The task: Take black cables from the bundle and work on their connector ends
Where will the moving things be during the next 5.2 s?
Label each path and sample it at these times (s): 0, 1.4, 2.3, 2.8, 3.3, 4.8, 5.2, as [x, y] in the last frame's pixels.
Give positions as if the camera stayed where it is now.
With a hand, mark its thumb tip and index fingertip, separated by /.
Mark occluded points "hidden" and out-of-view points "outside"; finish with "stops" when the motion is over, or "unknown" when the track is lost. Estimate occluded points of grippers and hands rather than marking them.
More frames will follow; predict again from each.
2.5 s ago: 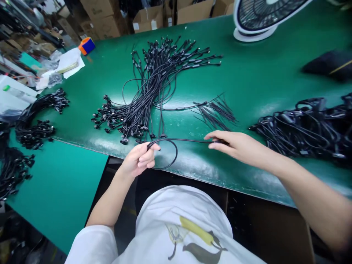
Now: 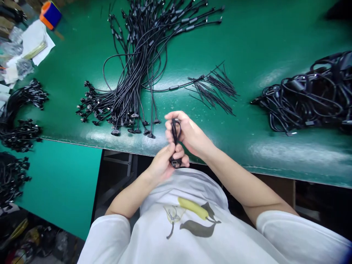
black cable with connectors: [175, 143] [185, 158] [187, 163] [170, 138] [179, 138] [174, 148] [174, 154]
black twist tie: hidden hidden hidden [222, 104] [233, 106] hidden hidden
left hand: [174, 139]/[176, 150] [185, 157]/[182, 165] [189, 163]/[184, 169] [173, 143]/[172, 149] [178, 143]/[177, 148] [177, 150]/[174, 154] [179, 156]/[180, 156]
right hand: [183, 125]/[168, 121] [192, 157]/[188, 152] [186, 166]/[193, 160] [231, 109]/[233, 109] [237, 108]/[239, 109] [182, 152]/[172, 147] [180, 154]/[183, 154]

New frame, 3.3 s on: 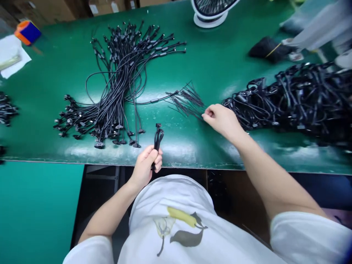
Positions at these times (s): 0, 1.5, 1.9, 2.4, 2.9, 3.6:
black cable with connectors: [157, 145] [155, 155] [156, 161] [158, 142] [151, 136] [154, 138]
black twist tie: [198, 115] hidden hidden hidden [152, 139] [157, 142]
left hand: [157, 149]/[157, 154] [158, 157]/[156, 161] [160, 162]/[161, 162] [159, 153]/[162, 142] [151, 143]/[149, 133] [161, 152]/[166, 158]
right hand: [201, 116]/[202, 118] [162, 158]/[154, 155] [161, 160]/[164, 160] [161, 145]/[160, 150] [154, 136]/[158, 144] [160, 137]/[162, 144]

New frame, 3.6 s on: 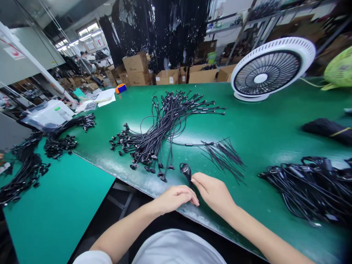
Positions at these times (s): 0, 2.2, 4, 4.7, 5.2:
black cable with connectors: [176, 143] [176, 142] hidden [189, 132] [189, 132]
black cable with connectors: hidden hidden hidden [143, 115] [157, 99]
right hand: [194, 178]/[195, 186] [191, 148]/[189, 146] unknown

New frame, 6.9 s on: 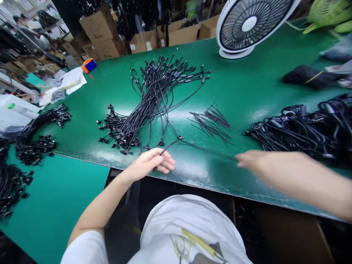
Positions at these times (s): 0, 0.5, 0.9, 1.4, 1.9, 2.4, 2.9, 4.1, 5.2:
black cable with connectors: [195, 147] [187, 150] [159, 127] [162, 132] [169, 141] [163, 149] [163, 142] [178, 165] [181, 163]
left hand: [165, 158]/[170, 160] [174, 164]/[182, 169] [140, 141]/[144, 133] [144, 139]/[151, 135] [154, 151]/[161, 149] [142, 159]/[153, 159] [150, 145]/[156, 141] [190, 181]/[183, 162] [186, 171]/[183, 179]
right hand: [233, 168]/[232, 173] [205, 136]/[206, 138] [224, 149]/[212, 143] [222, 157]/[207, 154] [238, 141]/[227, 133] [233, 137]/[229, 130] [199, 170]/[198, 173] [182, 154]/[173, 155] [190, 153]/[182, 142]

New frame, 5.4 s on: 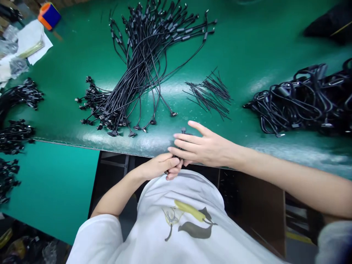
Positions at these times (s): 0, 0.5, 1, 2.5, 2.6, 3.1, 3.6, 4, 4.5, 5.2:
black cable with connectors: [179, 155] [185, 164] [189, 156] [174, 135] [176, 133] [176, 150] [164, 127] [172, 134] [177, 148] [170, 129]
black twist tie: hidden hidden hidden [168, 138] [169, 139] [167, 133] [164, 127] hidden hidden [171, 134]
left hand: [182, 159]/[177, 167] [191, 156]/[192, 168] [190, 156]/[188, 162] [170, 142]/[175, 141] [170, 144]/[175, 144] [177, 150]/[174, 151] [166, 130]/[165, 125] [173, 148]/[184, 150] [173, 146]/[178, 145] [169, 134]/[173, 122]
right hand: [182, 163]/[174, 155] [194, 158]/[194, 157] [193, 154]/[196, 154] [177, 146]/[175, 145] [176, 147]/[173, 146] [181, 148]/[176, 148] [172, 129]/[169, 133] [177, 130]/[176, 132] unknown

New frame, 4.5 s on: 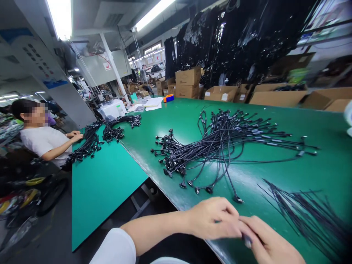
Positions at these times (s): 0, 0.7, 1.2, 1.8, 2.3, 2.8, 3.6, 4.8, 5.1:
black cable with connectors: [245, 236] [239, 210] [257, 219] [243, 214] hidden hidden hidden hidden hidden
black cable with connectors: hidden hidden hidden hidden [232, 167] [227, 161] [207, 183] [208, 179] [220, 182]
black twist tie: hidden [238, 216] [253, 222] hidden hidden hidden hidden hidden hidden
left hand: [242, 229]/[244, 235] [238, 214]/[244, 206] [245, 217]/[255, 207] [247, 214]/[239, 209] [210, 193]/[209, 182] [242, 201]/[232, 191] [194, 220]/[183, 215] [182, 174]/[191, 174] [194, 179]/[202, 179]

